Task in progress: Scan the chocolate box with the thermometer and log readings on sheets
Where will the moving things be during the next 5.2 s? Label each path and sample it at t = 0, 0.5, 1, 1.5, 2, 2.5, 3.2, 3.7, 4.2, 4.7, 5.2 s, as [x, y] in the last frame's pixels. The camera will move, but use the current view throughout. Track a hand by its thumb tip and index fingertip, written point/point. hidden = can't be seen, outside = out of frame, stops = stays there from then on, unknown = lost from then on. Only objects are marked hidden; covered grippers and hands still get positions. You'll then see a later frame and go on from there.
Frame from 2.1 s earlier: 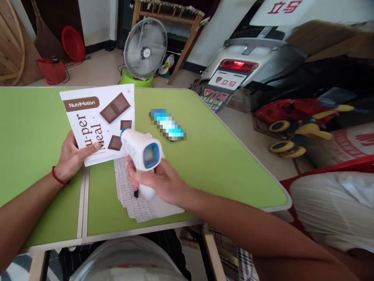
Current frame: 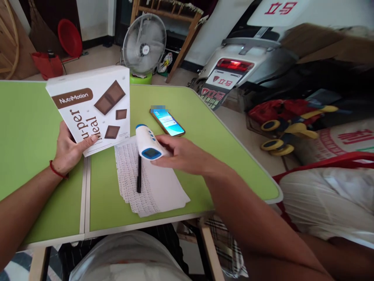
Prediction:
white and blue infrared thermometer: [152, 146] [160, 140] [168, 142] stops
black pen: [139, 172] [139, 172] [139, 172] [181, 153] [163, 160] [160, 162] [163, 159] stops
right hand: [151, 159]/[148, 148] [163, 151]/[160, 145] [145, 158]/[135, 159] [157, 151]/[158, 149] [141, 158]/[139, 157] [140, 158]/[138, 159] [142, 157]/[140, 158] [142, 156]/[141, 158] stops

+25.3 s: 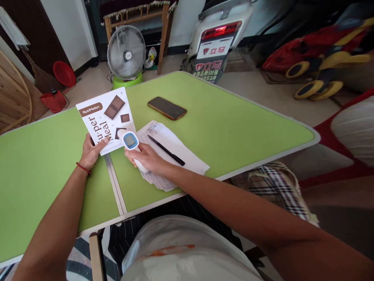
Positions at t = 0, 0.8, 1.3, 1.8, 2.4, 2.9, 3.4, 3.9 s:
white and blue infrared thermometer: [133, 147] [133, 146] [133, 146] [133, 147] [135, 141] [164, 128] [162, 130] hidden
black pen: [167, 151] [167, 151] [167, 151] [167, 151] [167, 151] [167, 151] [167, 151] [160, 129]
left hand: [108, 140]/[101, 131] [108, 139]/[101, 130] [109, 139]/[101, 131] [109, 139]/[101, 130] [108, 139]/[98, 131] [108, 141]/[93, 129] [111, 149]/[95, 125] [127, 149]/[105, 130]
right hand: [123, 153]/[130, 156] [123, 153]/[130, 156] [123, 153]/[129, 156] [122, 153]/[129, 156] [131, 148]/[138, 152] [167, 139]/[167, 134] [166, 144]/[166, 140] [160, 136]/[151, 126]

